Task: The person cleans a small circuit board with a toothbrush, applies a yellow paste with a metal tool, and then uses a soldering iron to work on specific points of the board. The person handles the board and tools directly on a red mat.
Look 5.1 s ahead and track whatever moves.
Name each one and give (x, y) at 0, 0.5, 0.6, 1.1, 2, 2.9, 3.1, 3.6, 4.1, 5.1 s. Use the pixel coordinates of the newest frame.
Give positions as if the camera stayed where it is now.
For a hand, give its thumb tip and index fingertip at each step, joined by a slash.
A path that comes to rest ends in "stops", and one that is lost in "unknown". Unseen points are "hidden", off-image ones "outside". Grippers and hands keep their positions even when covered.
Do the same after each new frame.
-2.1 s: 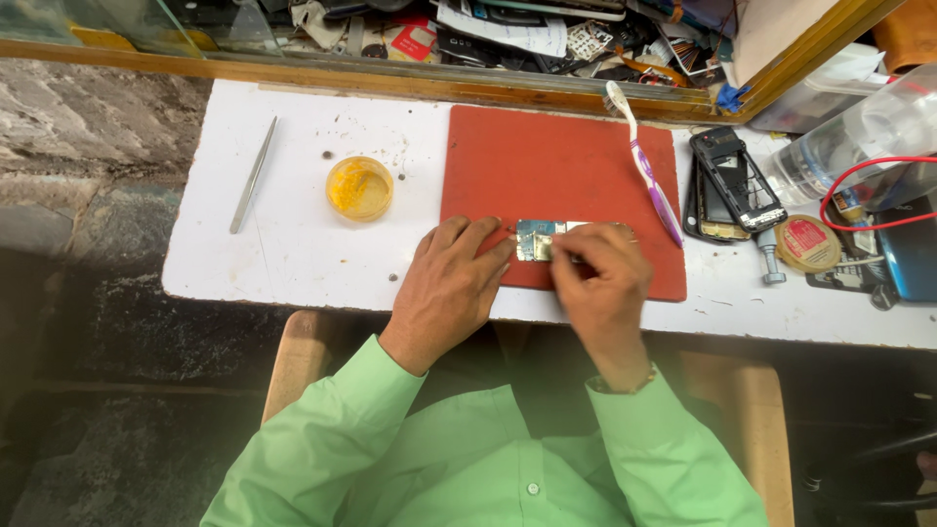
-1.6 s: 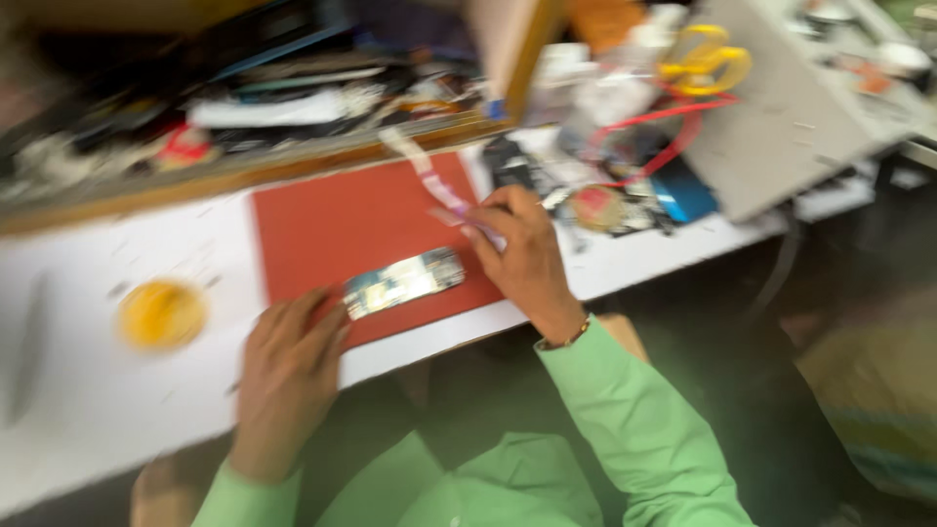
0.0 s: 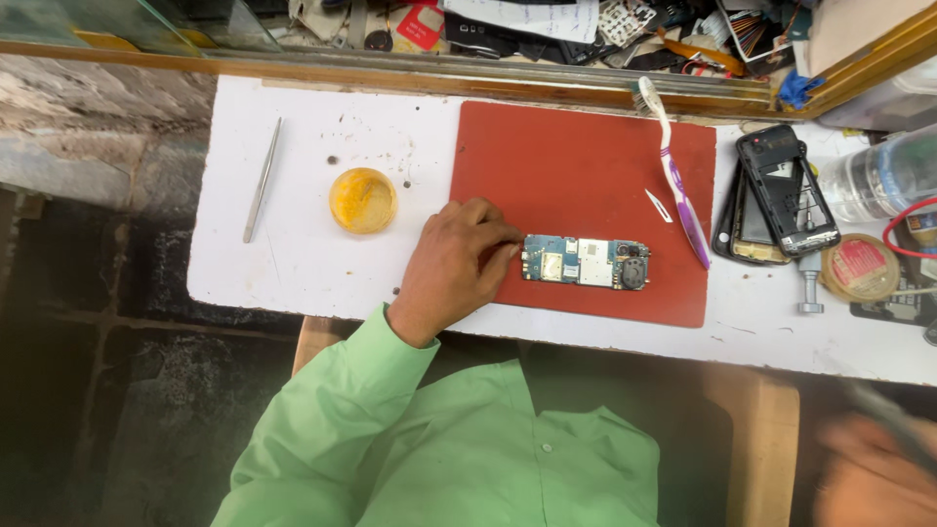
black soldering iron: (896, 420) (663, 341) (665, 339) (675, 332) (649, 339) (640, 345) stops
left hand: (511, 250)/(515, 242) (524, 262)/(527, 256) (525, 263)/(529, 256) (529, 269)/(532, 261) stops
right hand: (856, 431)/(864, 408) (625, 318)/(645, 308) (624, 312)/(644, 306) (644, 310)/(656, 307) (614, 313)/(627, 304) (602, 316)/(617, 311) stops

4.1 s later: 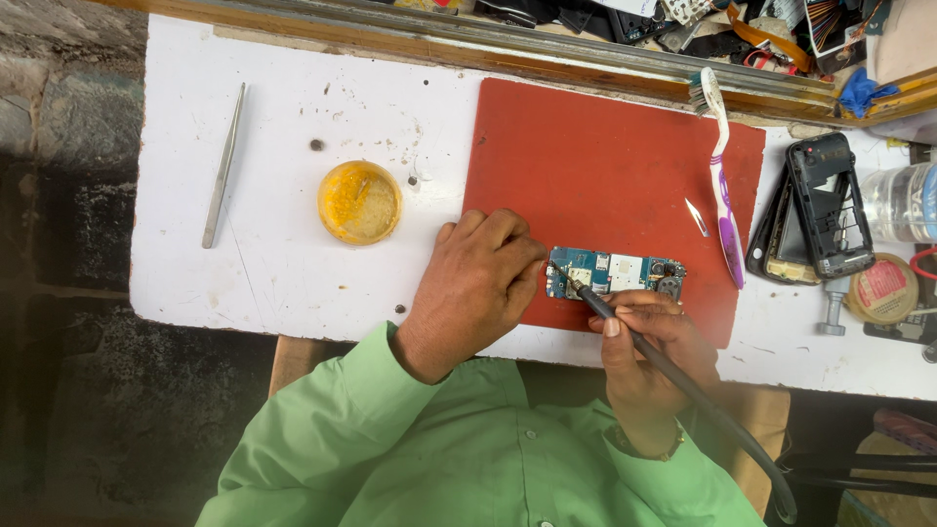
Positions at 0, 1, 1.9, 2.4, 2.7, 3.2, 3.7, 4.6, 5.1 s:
black soldering iron: (651, 353) (650, 353) (648, 355) (656, 354) (673, 357) (656, 321) (647, 313) (713, 325) (699, 342)
right hand: (611, 319)/(625, 312) (610, 318)/(623, 311) (607, 319)/(622, 312) (620, 319)/(634, 315) (639, 325)/(655, 313) (597, 293)/(629, 269) (578, 286)/(619, 264) (704, 317)/(698, 276) (658, 315)/(657, 295)

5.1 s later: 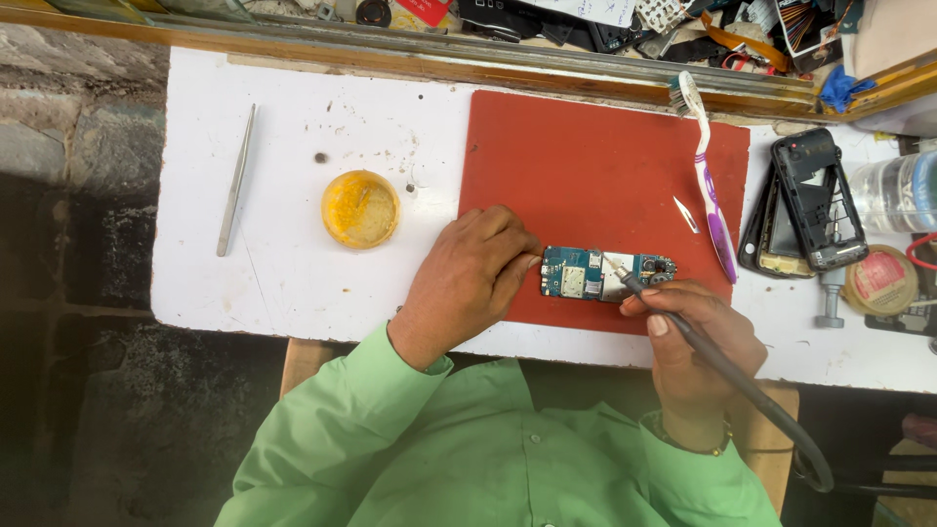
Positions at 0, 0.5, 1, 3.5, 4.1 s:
black soldering iron: (695, 338) (669, 340) (663, 342) stops
right hand: (654, 312)/(653, 293) (617, 310)/(633, 293) (614, 310)/(627, 298) stops

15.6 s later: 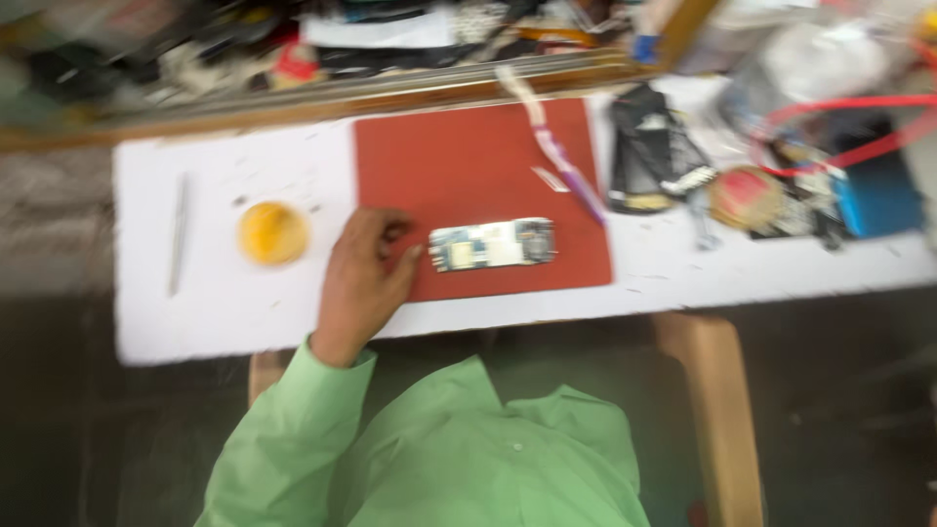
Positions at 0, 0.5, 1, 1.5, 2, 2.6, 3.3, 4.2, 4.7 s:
black soldering iron: hidden (598, 273) (553, 249) (551, 250) (549, 241) stops
left hand: (415, 248)/(404, 223) (438, 252)/(420, 256) stops

